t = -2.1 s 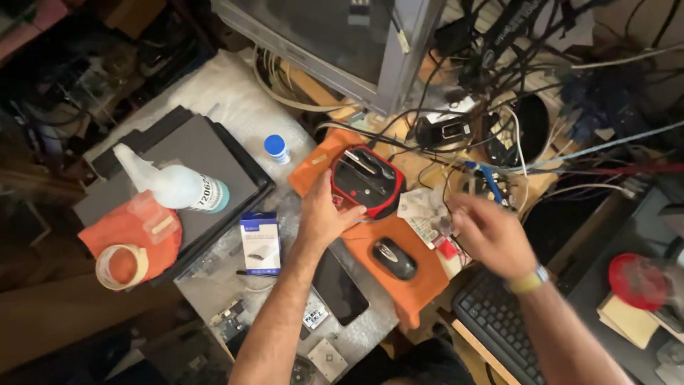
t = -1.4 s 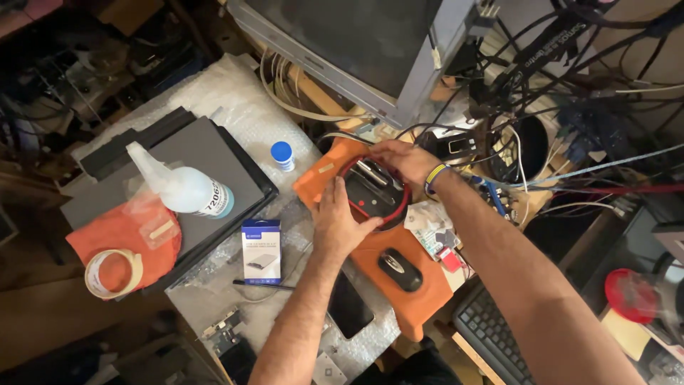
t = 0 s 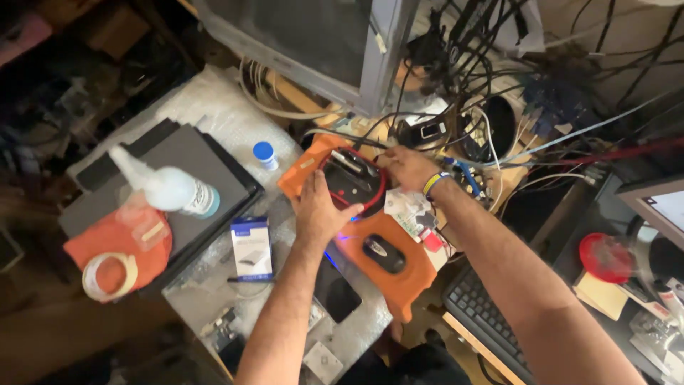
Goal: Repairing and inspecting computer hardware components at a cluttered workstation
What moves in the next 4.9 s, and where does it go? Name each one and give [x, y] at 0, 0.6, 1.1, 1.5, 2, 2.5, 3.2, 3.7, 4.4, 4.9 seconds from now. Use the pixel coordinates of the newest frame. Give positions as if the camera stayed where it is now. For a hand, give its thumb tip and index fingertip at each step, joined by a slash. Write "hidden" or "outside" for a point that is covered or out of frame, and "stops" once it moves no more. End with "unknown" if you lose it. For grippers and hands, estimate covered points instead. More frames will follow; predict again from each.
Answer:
black and silver mouse: [384, 253] [380, 255] [381, 244] [377, 230] [380, 219] [377, 225] [376, 224] [377, 224] [371, 217] [369, 214]
graphics card without heatsink: outside outside outside outside outside outside outside outside [245, 357] [243, 359]
left hand: [361, 211]/[320, 172] outside/[349, 370] outside outside outside outside outside outside outside outside
right hand: [382, 163]/[375, 154] [394, 281]/[390, 259] [372, 267]/[368, 249] [377, 259]/[374, 238] [378, 247]/[376, 226] [373, 256]/[372, 230] [373, 252]/[373, 231] [372, 254]/[373, 229] [366, 245]/[370, 222] [366, 240]/[368, 218]

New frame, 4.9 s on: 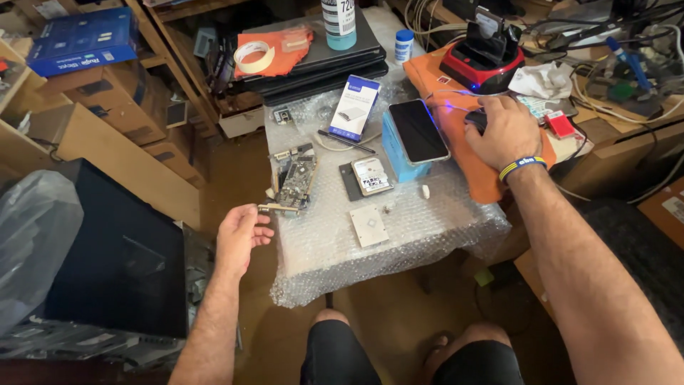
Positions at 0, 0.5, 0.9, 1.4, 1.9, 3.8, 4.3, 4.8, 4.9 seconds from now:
black and silver mouse: [479, 121] [478, 122] [479, 122] [480, 120] [485, 121] hidden hidden [469, 106] [491, 112]
graphics card without heatsink: [296, 180] [295, 182] [297, 183] [298, 180] [258, 175] hidden hidden [320, 170] [320, 170]
left hand: [253, 209]/[256, 207] [260, 217]/[263, 213] [257, 214]/[257, 210] [263, 211]/[267, 207] [212, 205]/[218, 202] [217, 311]/[211, 296] [186, 369]/[176, 353] [211, 358]/[206, 341] [235, 332]/[232, 317]

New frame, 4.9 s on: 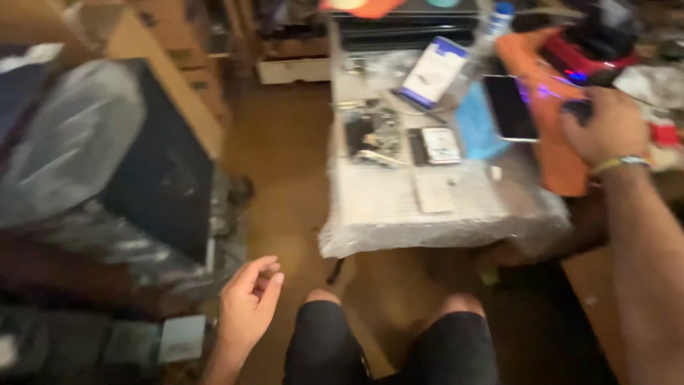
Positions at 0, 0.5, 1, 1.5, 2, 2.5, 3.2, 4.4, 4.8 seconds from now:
square silver metal plate: [434, 192] [434, 192] [436, 192] [421, 165] [348, 66] [348, 79] [352, 85] stops
left hand: [277, 276]/[275, 261] [431, 220]/[430, 188] [430, 216]/[428, 172] [418, 193]/[416, 149] [352, 85]/[335, 52] [348, 93]/[343, 72] [351, 99]/[349, 97] [335, 108]/[339, 102] [340, 102]/[340, 99]
right hand: [569, 112]/[583, 96] [568, 115]/[585, 91] [568, 118]/[587, 92] [568, 119]/[586, 92] [568, 118]/[586, 94] [571, 125]/[588, 95] [568, 120]/[585, 97] [476, 153]/[474, 141] [364, 160]/[363, 150]

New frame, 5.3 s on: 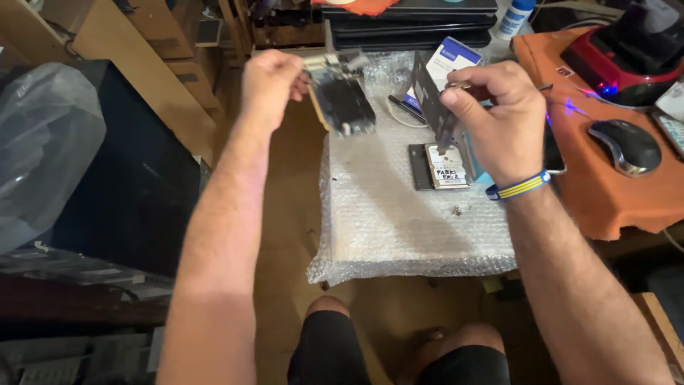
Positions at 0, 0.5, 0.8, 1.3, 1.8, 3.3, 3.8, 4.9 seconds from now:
graphics card without heatsink: [431, 99] [424, 104] [420, 107] [406, 121] [389, 130] [370, 148] stops
graphics card with black heatsink: [342, 98] [352, 164] [373, 159] [377, 174] stops
laptop hard drive with handwritten label: [446, 167] [446, 167] [446, 167] [446, 167] [446, 167] [437, 162] [422, 160] [432, 177]
white and blue Orico box: [449, 64] [449, 64] [449, 64] [449, 64] [449, 64] [449, 64] [449, 64] [454, 24]
left hand: [298, 62]/[300, 63] [323, 118]/[326, 117] [349, 114]/[351, 114] [330, 121]/[332, 113] [340, 159]/[341, 149] [349, 203]/[347, 185] [356, 187]/[358, 171] [426, 39]/[429, 27]
right hand: [443, 92]/[454, 73] [438, 110]/[449, 90] [441, 119]/[452, 99] [447, 134]/[453, 116] [436, 138]/[441, 127] [415, 186]/[442, 156] [418, 180]/[435, 151] [432, 206]/[442, 170]

